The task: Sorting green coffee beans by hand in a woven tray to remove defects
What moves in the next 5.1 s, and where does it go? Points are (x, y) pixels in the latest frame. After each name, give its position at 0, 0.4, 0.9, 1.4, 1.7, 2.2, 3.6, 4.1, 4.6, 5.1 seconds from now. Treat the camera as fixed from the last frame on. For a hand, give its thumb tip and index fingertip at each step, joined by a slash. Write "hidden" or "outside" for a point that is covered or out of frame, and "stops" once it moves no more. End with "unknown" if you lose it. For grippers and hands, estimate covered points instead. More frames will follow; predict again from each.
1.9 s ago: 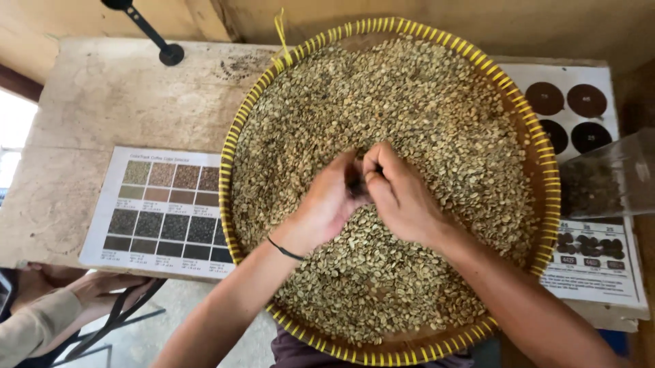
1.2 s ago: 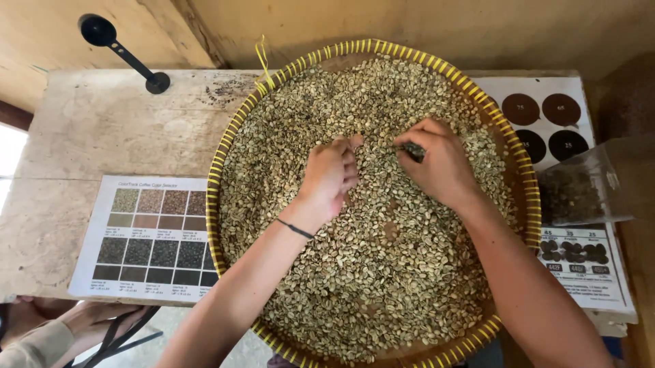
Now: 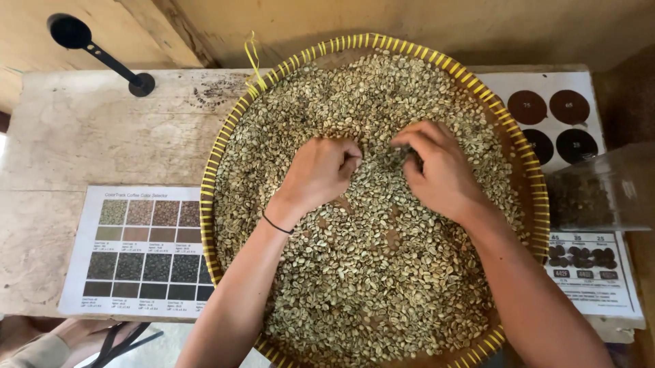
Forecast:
handful of dark defective coffee beans: (416, 162) (416, 173) (416, 187) (388, 218) (390, 218) (413, 187) (416, 182) (396, 200) (377, 218) (395, 184)
handful of dark defective coffee beans: hidden hidden hidden (332, 184) (345, 197) (369, 214) (337, 172) (333, 164) (334, 176) (335, 188)
left hand: (353, 164)/(359, 161) (320, 149)/(326, 149) (324, 170)/(338, 172) (340, 200)/(345, 193) (351, 208)/(358, 203) (381, 229)/(386, 217) (346, 156)/(351, 158) (330, 146)/(342, 147) (312, 132)/(317, 147) (342, 197)/(350, 194)
right hand: (407, 159)/(393, 148) (365, 239)/(333, 213) (398, 196)/(385, 192) (376, 232)/(366, 224) (377, 231)/(371, 221) (408, 200)/(398, 199) (404, 192)/(397, 186) (396, 186)/(385, 187) (365, 223)/(362, 225) (383, 192)/(381, 187)

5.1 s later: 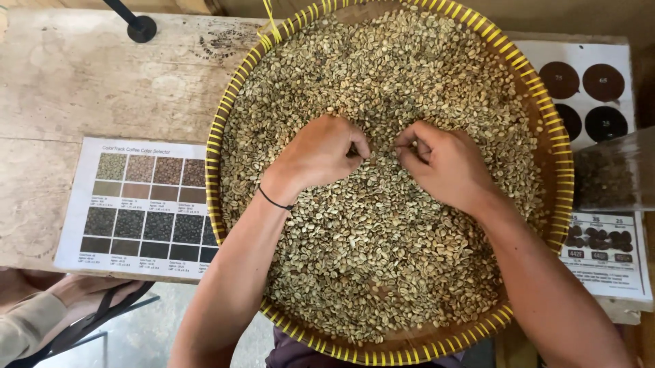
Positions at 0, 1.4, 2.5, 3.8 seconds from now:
handful of dark defective coffee beans: (417, 149) (431, 147) (415, 166) hidden
handful of dark defective coffee beans: (352, 150) (357, 138) (361, 142) hidden
left hand: (358, 160)/(366, 158) (373, 106)/(376, 123) (371, 124)/(389, 125) (418, 190)/(422, 186)
right hand: (402, 158)/(401, 152) (411, 162)/(411, 156) (400, 171)/(394, 163) (439, 140)/(426, 144)

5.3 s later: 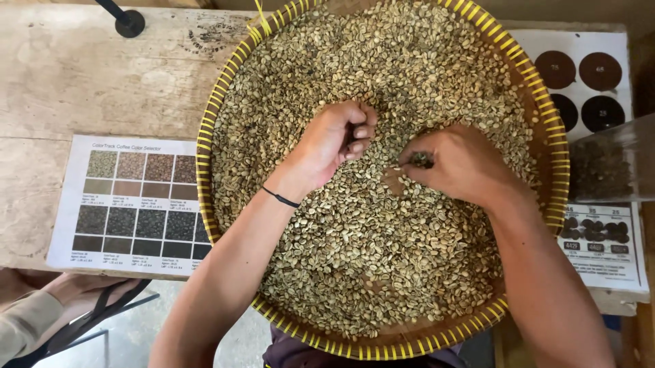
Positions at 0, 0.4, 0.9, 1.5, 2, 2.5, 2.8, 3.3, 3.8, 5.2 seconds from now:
handful of dark defective coffee beans: (420, 159) (411, 163) (401, 168) (388, 175) (394, 176) (374, 192) (380, 184) (400, 158) (381, 178) (394, 173)
handful of dark defective coffee beans: (348, 135) (359, 140) (350, 148) (339, 157) hidden hidden hidden hidden hidden hidden
left hand: (363, 118)/(376, 122) (375, 115)/(381, 129) (360, 103)/(365, 135) (352, 168)/(352, 177) (334, 189)/(352, 185) (329, 182)/(342, 179) (331, 183)/(347, 180) (343, 180)/(349, 178) (347, 160)/(346, 156) (349, 177)/(357, 174)
right hand: (405, 171)/(404, 159) (419, 145)/(409, 140) (378, 186)/(355, 185) (368, 191)/(365, 180) (374, 190)/(368, 185) (359, 197)/(350, 191) (369, 190)/(364, 184) (386, 167)/(377, 159) (368, 178)/(360, 176) (379, 186)/(377, 175)

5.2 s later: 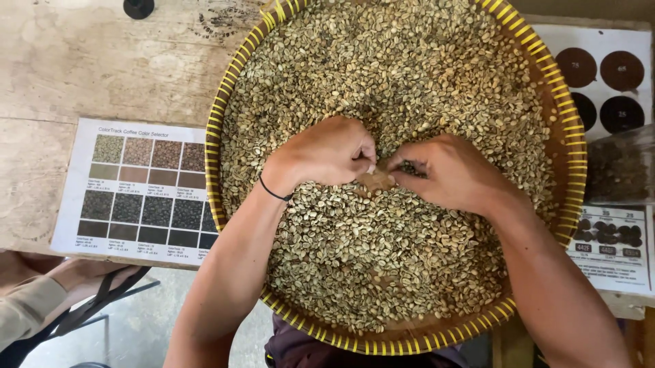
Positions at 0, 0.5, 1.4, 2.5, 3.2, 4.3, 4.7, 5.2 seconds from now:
handful of dark defective coffee beans: (409, 169) (401, 168) (415, 157) (432, 141) hidden hidden hidden hidden
left hand: (364, 171)/(372, 168) (355, 166)/(364, 167) (420, 137)/(406, 144) (424, 152)/(468, 113) (423, 151)/(489, 112) (446, 135)/(464, 101) (449, 138)/(459, 101) (410, 147)/(417, 135)
right hand: (394, 181)/(392, 171) (392, 171)/(387, 169) (415, 127)/(406, 129) (449, 90)/(407, 102) (445, 99)/(401, 107) outside outside outside

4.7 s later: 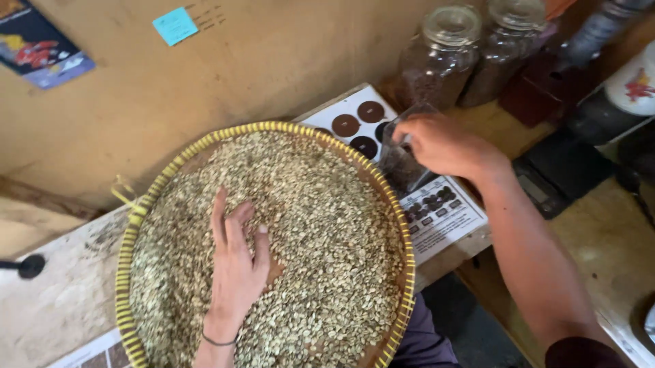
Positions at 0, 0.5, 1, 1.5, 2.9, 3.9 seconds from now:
left hand: (261, 227)/(249, 206) (256, 242)/(258, 231) (185, 228)/(165, 214) (184, 225)/(170, 212) (215, 247)/(232, 227) (195, 245)/(186, 221)
right hand: (415, 138)/(395, 143) (354, 150)/(344, 146) (241, 247)/(236, 207) (251, 301)/(232, 299) (267, 216)/(251, 210) (255, 249)/(240, 235)

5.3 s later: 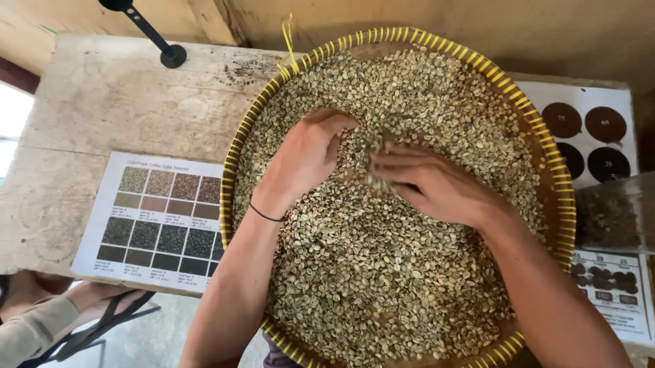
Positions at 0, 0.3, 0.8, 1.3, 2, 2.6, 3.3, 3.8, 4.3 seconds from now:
left hand: (334, 139)/(359, 133) (349, 155)/(376, 140) (343, 177)/(357, 173) (342, 153)/(353, 143) (323, 132)/(324, 94) (358, 147)/(352, 111) (327, 115)/(343, 85) (365, 96)/(375, 61) (391, 99)/(399, 68)
right hand: (394, 192)/(371, 172) (424, 187)/(416, 178) (429, 169)/(421, 165) (412, 195)/(408, 182) (438, 154)/(419, 146) (457, 143)/(441, 136) (445, 136)/(436, 119) (459, 129)/(446, 122) (457, 124)/(446, 119)

